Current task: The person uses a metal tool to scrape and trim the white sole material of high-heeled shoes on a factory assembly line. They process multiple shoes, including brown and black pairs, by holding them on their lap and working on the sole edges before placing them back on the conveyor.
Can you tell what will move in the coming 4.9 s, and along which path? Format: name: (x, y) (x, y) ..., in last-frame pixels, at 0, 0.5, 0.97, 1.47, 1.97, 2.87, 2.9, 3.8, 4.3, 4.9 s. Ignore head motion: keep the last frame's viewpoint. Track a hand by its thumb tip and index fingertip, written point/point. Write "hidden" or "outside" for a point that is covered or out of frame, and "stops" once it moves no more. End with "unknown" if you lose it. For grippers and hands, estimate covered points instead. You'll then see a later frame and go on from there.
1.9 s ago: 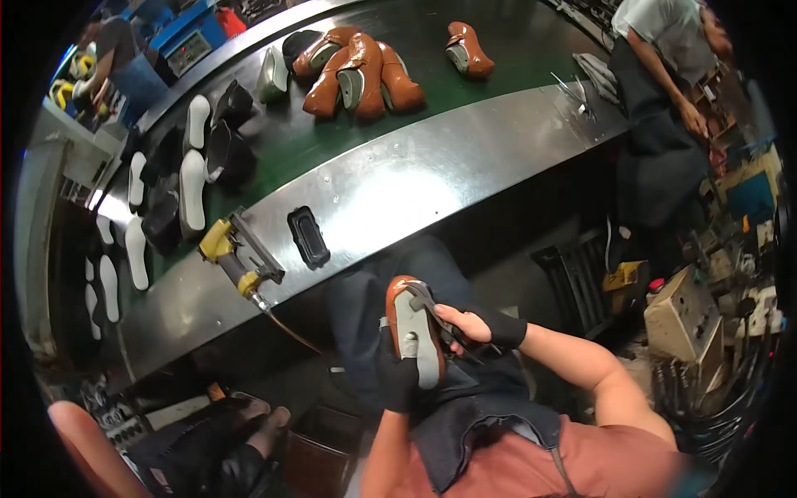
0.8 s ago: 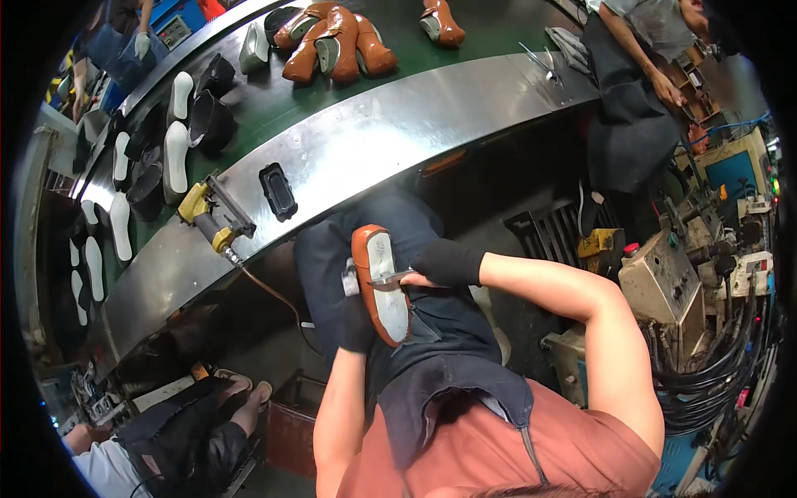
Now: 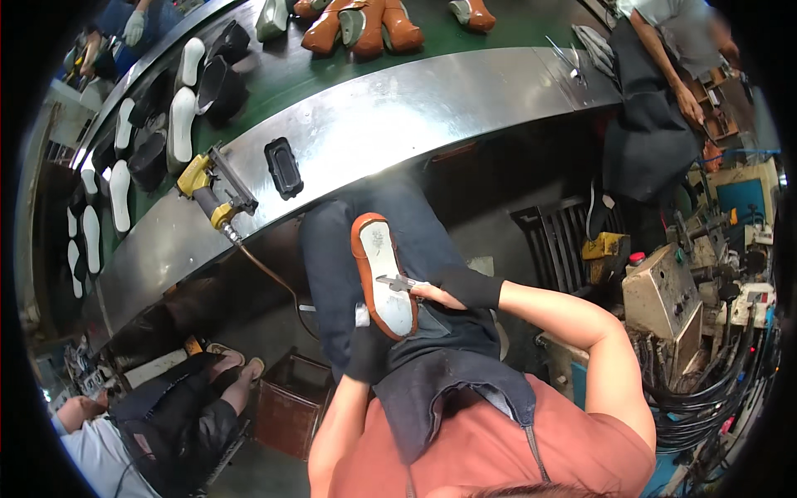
metal lasting pliers: (406, 285) (401, 307) (440, 291) (428, 293) (411, 286) (412, 277) (410, 278) (411, 277) (406, 279) (383, 340)
brown shoe with white sole: (384, 275) (389, 266) (351, 308) (394, 254) (383, 258) (382, 256) (380, 257) (382, 264) (387, 262) (386, 254)
left hand: (381, 307)/(393, 289) (414, 316)/(408, 301) (345, 306)/(325, 272) (399, 299)/(377, 276) (397, 304)/(369, 273) (396, 300)/(367, 271) (391, 296)/(364, 268) (351, 263)/(378, 253) (356, 267)/(380, 256) (391, 285)/(381, 263)
right hand: (417, 291)/(416, 294) (413, 316)/(432, 307) (454, 299)/(464, 307) (444, 297)/(448, 300) (418, 292)/(436, 281) (422, 282)/(443, 269) (421, 281)/(442, 267) (418, 281)/(435, 285) (420, 287)/(445, 291) (405, 346)/(410, 310)

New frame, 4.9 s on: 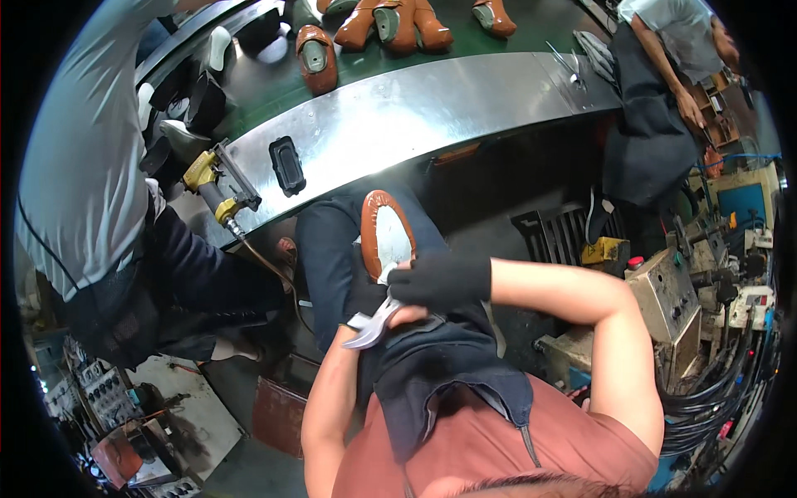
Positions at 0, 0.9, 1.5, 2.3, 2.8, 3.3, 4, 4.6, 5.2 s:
metal lasting pliers: (379, 319) (445, 148) (432, 131) stops
brown shoe with white sole: (387, 247) (282, 121) (312, 67) stops
left hand: (391, 275)/(382, 255) (288, 104)/(291, 100) (268, 122)/(272, 102) (332, 427)/(315, 406) (324, 396)/(330, 380) (302, 356)/(307, 345) (339, 319)/(344, 310) (342, 316)/(345, 308) (367, 305)/(362, 294)
right hand: (399, 326)/(406, 295) (447, 165)/(458, 157) (526, 210)/(531, 202) (534, 290)/(543, 300) (553, 298)/(548, 299) (506, 216)/(495, 222) (491, 331)/(499, 312) (467, 310)/(463, 291) (411, 311)/(411, 291)

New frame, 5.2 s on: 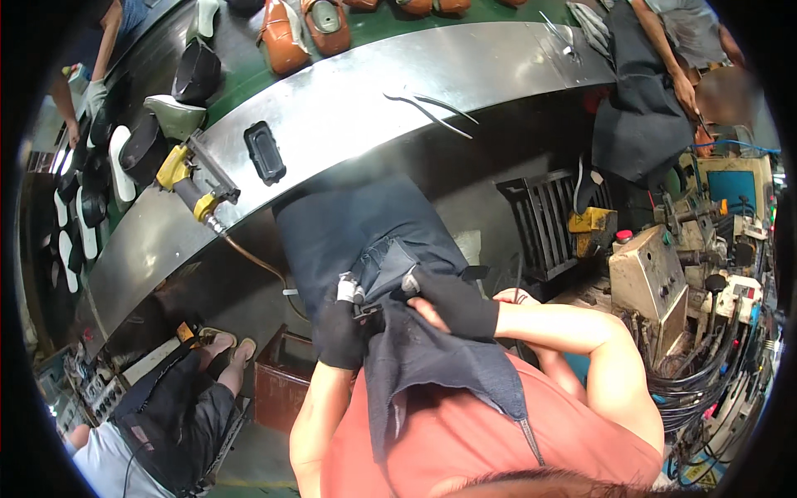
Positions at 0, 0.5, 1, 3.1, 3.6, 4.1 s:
left hand: (365, 294)/(358, 281) (365, 290)/(372, 290) (382, 285)/(393, 295) (401, 344)/(395, 313) (401, 334)/(399, 310) (365, 325)/(352, 328)
right hand: (412, 301)/(411, 281) (412, 322)/(407, 313) (410, 320)/(404, 311) (418, 335)/(417, 301) (410, 317)/(408, 305) (431, 311)/(430, 299)

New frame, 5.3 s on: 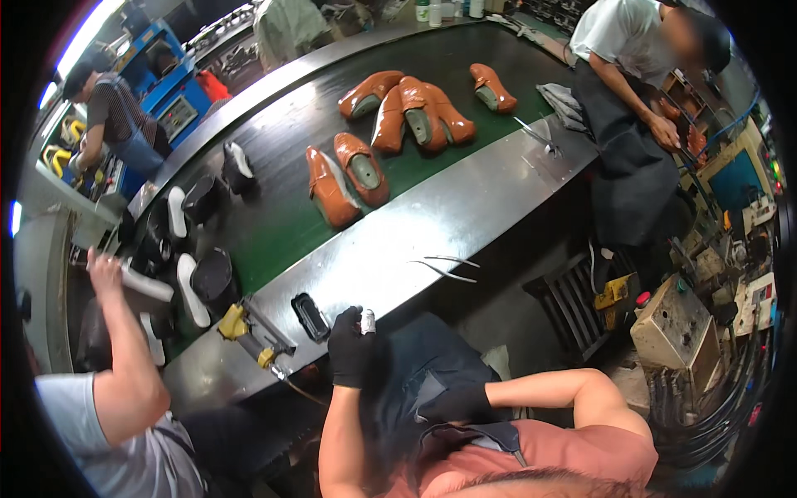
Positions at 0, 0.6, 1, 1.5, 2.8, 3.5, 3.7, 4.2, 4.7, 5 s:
metal lasting pliers: (443, 265) (430, 264) (421, 269) (414, 264) (434, 334) (448, 372) (433, 402) (417, 401) (419, 404) (410, 392)
brown shoe with white sole: (330, 188) (323, 182) (279, 190) stops
brown shoe with white sole: (361, 169) (361, 169) (355, 169) (316, 177) (336, 167) stops
brown shoe with white sole: (389, 122) (389, 122) (389, 122) (389, 122) (387, 142) (378, 419) (394, 401) stops
left hand: (370, 315)/(359, 308) (381, 195)/(349, 181) (386, 174)/(340, 172) (302, 185)/(274, 180) (399, 173)/(363, 156) (363, 414)/(342, 394) (373, 375)/(370, 361) (340, 370)/(378, 358) (351, 377)/(383, 365) (346, 374)/(382, 363)
right hand: (439, 428)/(426, 422) (450, 289)/(458, 265) (446, 292)/(453, 278) (443, 285)/(445, 275) (454, 358)/(451, 360) (461, 392)/(466, 399) (452, 418)/(447, 422) (432, 398)/(417, 411) (431, 399)/(434, 427) (416, 403)/(406, 402)

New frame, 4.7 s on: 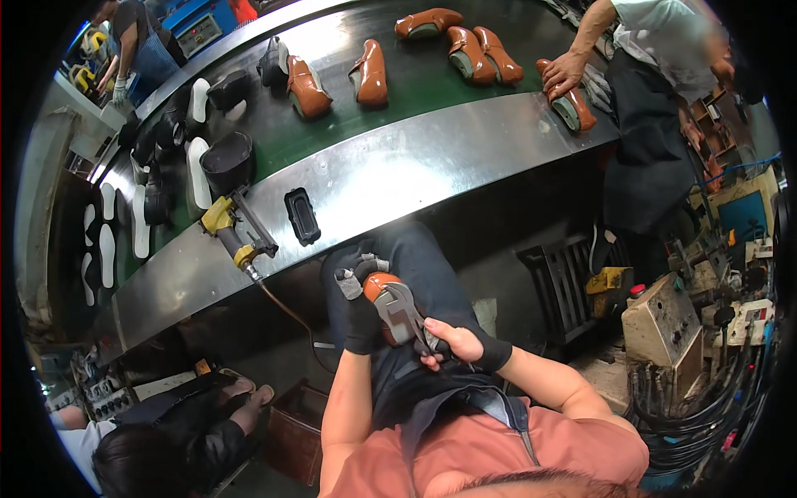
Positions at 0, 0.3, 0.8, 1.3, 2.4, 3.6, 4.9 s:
metal lasting pliers: (413, 322) (402, 311) (407, 309) (448, 380) (429, 295) (422, 321) (447, 333)
brown shoe with white sole: (392, 308) (387, 305) (386, 301) (396, 344) (404, 313) (397, 306) (404, 296)
left hand: (346, 274)/(382, 271) (342, 270)/(382, 270) (348, 270)/(387, 266) (357, 355)/(402, 333) (387, 315)/(378, 300) (413, 347)/(384, 323) (405, 322)/(381, 304)
right hand: (427, 318)/(424, 353) (407, 325)/(395, 324) (417, 318)/(414, 334) (445, 393)/(436, 381) (433, 292)/(429, 317) (435, 332)/(441, 332) (463, 344)/(473, 354)

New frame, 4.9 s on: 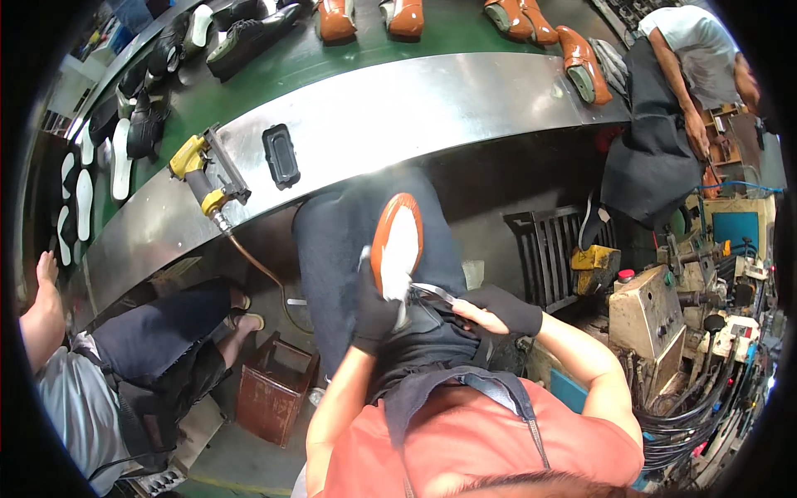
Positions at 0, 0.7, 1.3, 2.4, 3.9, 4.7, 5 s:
metal lasting pliers: (438, 296) (420, 278) (404, 267) (425, 248) (432, 242) (389, 296) (392, 298)
brown shoe with white sole: (403, 16) (403, 16) (403, 16) (403, 16) (359, 125) (376, 299) (378, 309)
brown shoe with white sole: (397, 251) (381, 247) (391, 254) (380, 261) (324, 25) stops
left hand: (392, 280)/(367, 257) (388, 275)/(359, 254) (361, 252)/(389, 246) (394, 275)/(379, 244) (277, 165)/(259, 135) (310, 240)/(362, 238) (321, 246)/(371, 243)
right hand: (456, 311)/(463, 322) (437, 282)/(455, 269) (420, 278)/(437, 277) (434, 256)/(433, 276) (438, 255)/(432, 246) (405, 291)/(380, 307) (405, 290)/(380, 319)

